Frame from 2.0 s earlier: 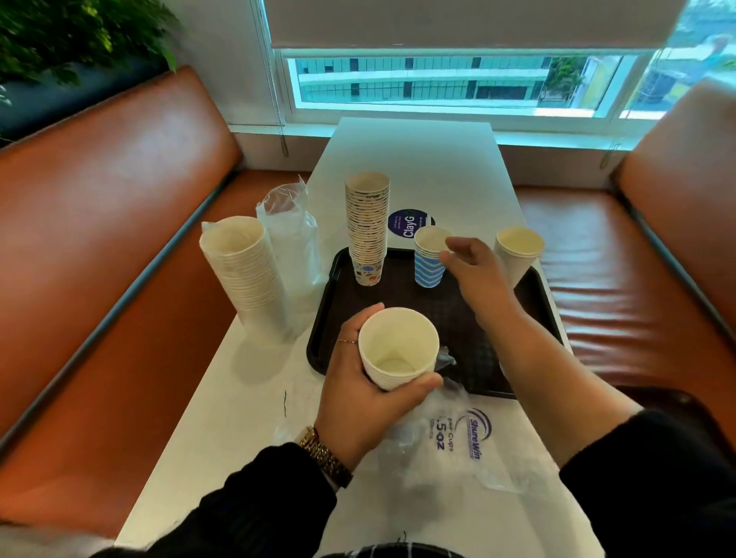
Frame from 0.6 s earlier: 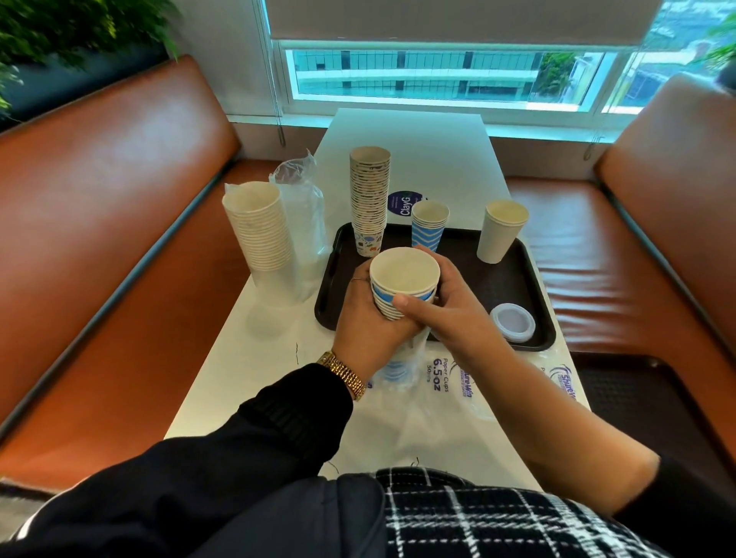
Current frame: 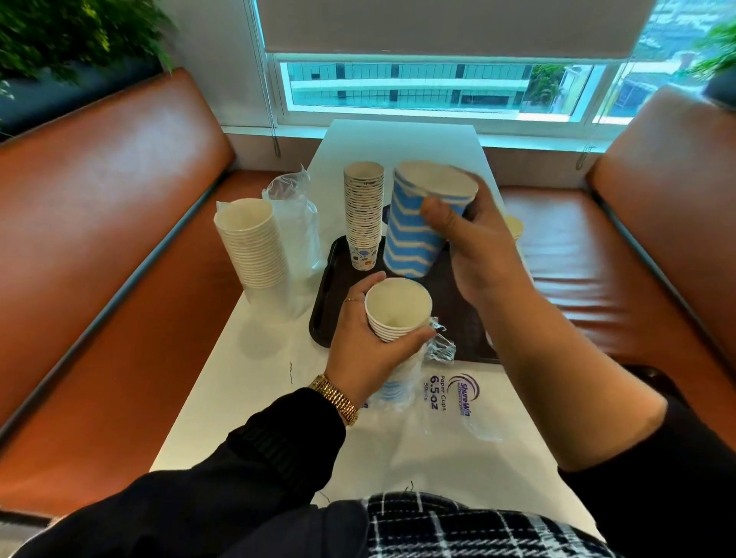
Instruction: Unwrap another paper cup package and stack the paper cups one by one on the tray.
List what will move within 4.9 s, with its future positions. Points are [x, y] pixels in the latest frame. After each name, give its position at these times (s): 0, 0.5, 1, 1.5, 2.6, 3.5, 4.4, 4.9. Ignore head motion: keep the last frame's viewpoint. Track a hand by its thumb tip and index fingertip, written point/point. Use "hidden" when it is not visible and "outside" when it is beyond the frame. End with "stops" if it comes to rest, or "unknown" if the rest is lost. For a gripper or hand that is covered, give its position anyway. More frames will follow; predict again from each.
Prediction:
blue striped paper cup: [422, 219] [434, 193] [424, 228] [425, 225] [425, 225] hidden hidden hidden
blue striped paper cup: hidden hidden hidden hidden [397, 304] [418, 240] [426, 226] [426, 221]
right hand: [413, 206]/[432, 181] [418, 200]/[455, 162] [415, 253]/[441, 210] [419, 256]/[418, 242] [399, 338]/[404, 281] [406, 241]/[422, 211] [414, 244]/[444, 208] [432, 235]/[433, 226]

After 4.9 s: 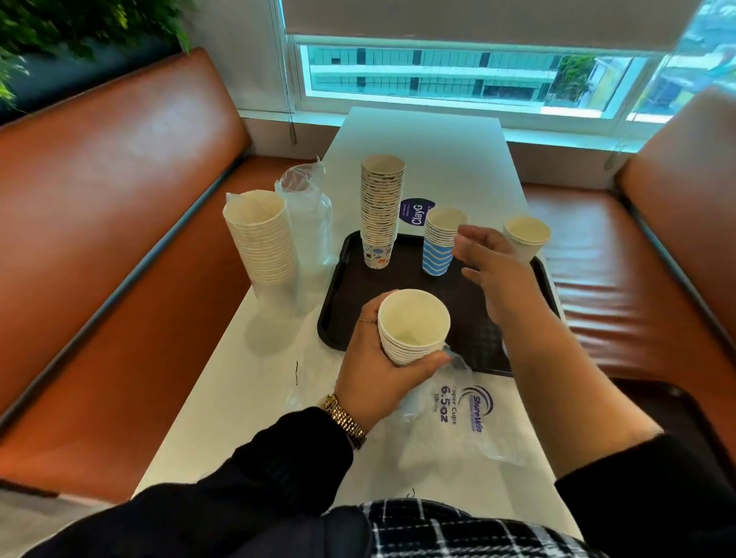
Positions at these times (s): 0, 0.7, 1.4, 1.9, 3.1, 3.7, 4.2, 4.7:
stack of blue striped paper cups in plastic sleeve: [412, 337] [408, 342] [409, 342] [406, 354] [411, 339] [404, 347] [404, 351] [404, 354]
blue striped paper cup: hidden [413, 328] [413, 326] [415, 324] [448, 222] stops
right hand: [454, 240]/[455, 230] [429, 357]/[422, 292] [431, 356]/[427, 288] [395, 341]/[414, 281] [450, 240]/[475, 222] [413, 340]/[405, 330] [415, 351]/[417, 343] [409, 340]/[423, 288]

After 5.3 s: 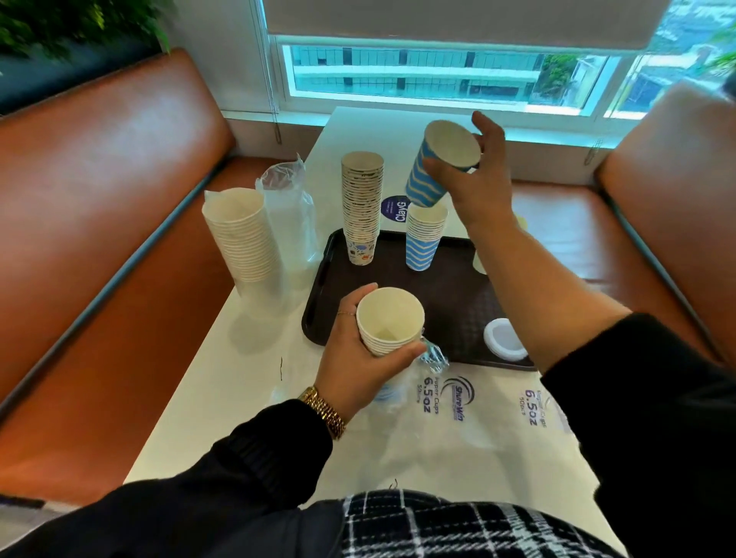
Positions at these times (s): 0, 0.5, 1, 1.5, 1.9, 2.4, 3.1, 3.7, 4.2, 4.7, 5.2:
stack of blue striped paper cups in plastic sleeve: [390, 331] [391, 327] [389, 328] [386, 338] [383, 336] [386, 344] [391, 332] [390, 331] [390, 332] [385, 344] [384, 349]
blue striped paper cup: [440, 163] [425, 213] [428, 214] [428, 214] [428, 214] [428, 214] hidden hidden hidden hidden hidden
blue striped paper cup: hidden hidden hidden [389, 321] [390, 320] [392, 312] [441, 172] [429, 211] stops
right hand: [423, 162]/[468, 124] [412, 233]/[443, 194] [411, 246]/[415, 234] [398, 325]/[394, 314] [392, 345]/[398, 343] [375, 326]/[404, 258] [427, 177]/[466, 139] [423, 233]/[460, 188] [421, 294]/[414, 280] [391, 353]/[386, 330] [393, 333]/[401, 323]

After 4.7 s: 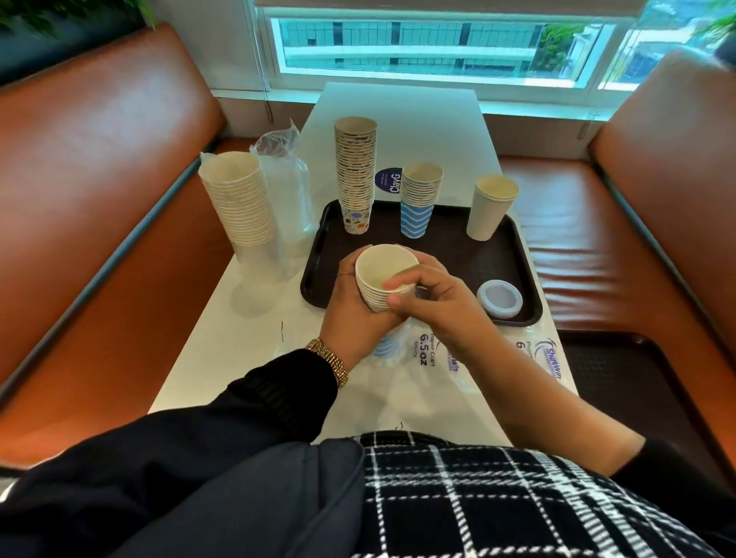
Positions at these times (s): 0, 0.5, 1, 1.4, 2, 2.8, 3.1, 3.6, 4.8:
blue striped paper cup: [385, 270] [387, 264] [396, 245] [432, 125] [421, 170] [423, 167] [423, 167] [423, 167] hidden
blue striped paper cup: hidden hidden hidden hidden hidden hidden [386, 273] [384, 276] [425, 155]
right hand: [386, 301]/[382, 280] [388, 284]/[395, 273] [383, 252]/[417, 188] [418, 130]/[460, 87] [408, 193]/[442, 151] [390, 252]/[387, 234] [385, 292]/[377, 271] [394, 306]/[387, 295] [408, 160]/[442, 133]

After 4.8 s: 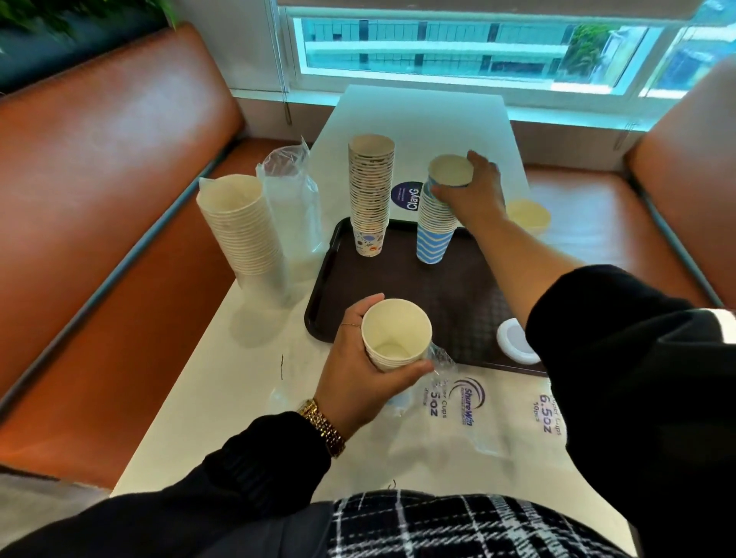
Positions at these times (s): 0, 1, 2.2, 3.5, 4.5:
stack of blue striped paper cups in plastic sleeve: [396, 344] [388, 350] [394, 346] [395, 344] [387, 359]
blue striped paper cup: [447, 181] [442, 202] hidden hidden hidden
blue striped paper cup: hidden [395, 326] [436, 221] [445, 193] [445, 193]
right hand: [428, 185]/[467, 155] [385, 348]/[383, 328] [425, 223]/[479, 167] [412, 275]/[418, 251] [391, 365]/[398, 354]

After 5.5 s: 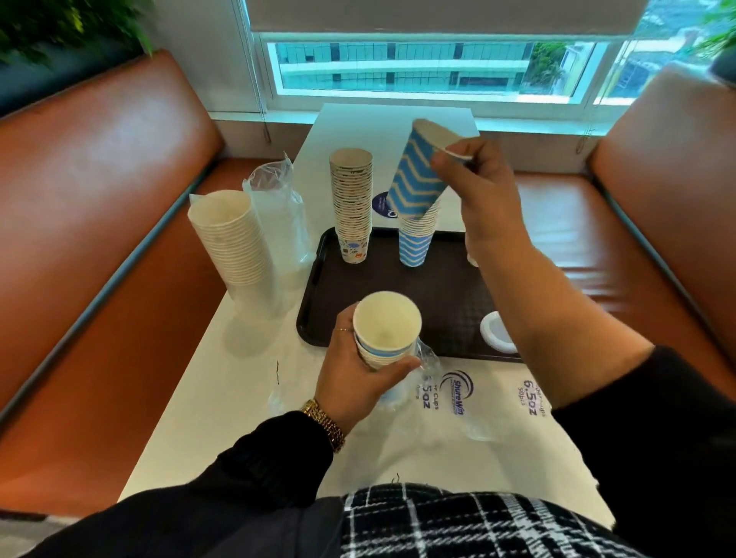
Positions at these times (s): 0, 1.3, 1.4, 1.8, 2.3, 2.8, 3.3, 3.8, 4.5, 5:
stack of blue striped paper cups in plastic sleeve: [386, 341] [382, 353] [381, 354] [382, 357] [385, 342] [386, 338] [383, 341] [384, 348] [385, 350] [381, 345]
blue striped paper cup: [424, 168] [421, 197] [421, 197] [421, 197] hidden hidden hidden hidden hidden hidden
blue striped paper cup: [386, 323] [385, 328] [386, 329] [389, 321] [426, 178] [423, 185] [421, 192] stops
left hand: [415, 364]/[376, 309] [413, 362]/[377, 310] [414, 363]/[377, 309] [413, 363]/[376, 307] [419, 365]/[378, 304] [422, 363]/[378, 300] [414, 374]/[356, 295] [410, 373]/[371, 315] [416, 370]/[375, 314] [413, 370]/[366, 309]
right hand: [430, 160]/[451, 161] [383, 340]/[391, 284] [379, 363]/[394, 283] [371, 348]/[389, 293] [406, 168]/[433, 159] [405, 186]/[442, 174] [418, 275]/[421, 258] [379, 373]/[388, 309] [387, 337]/[389, 304] [386, 365]/[384, 303]

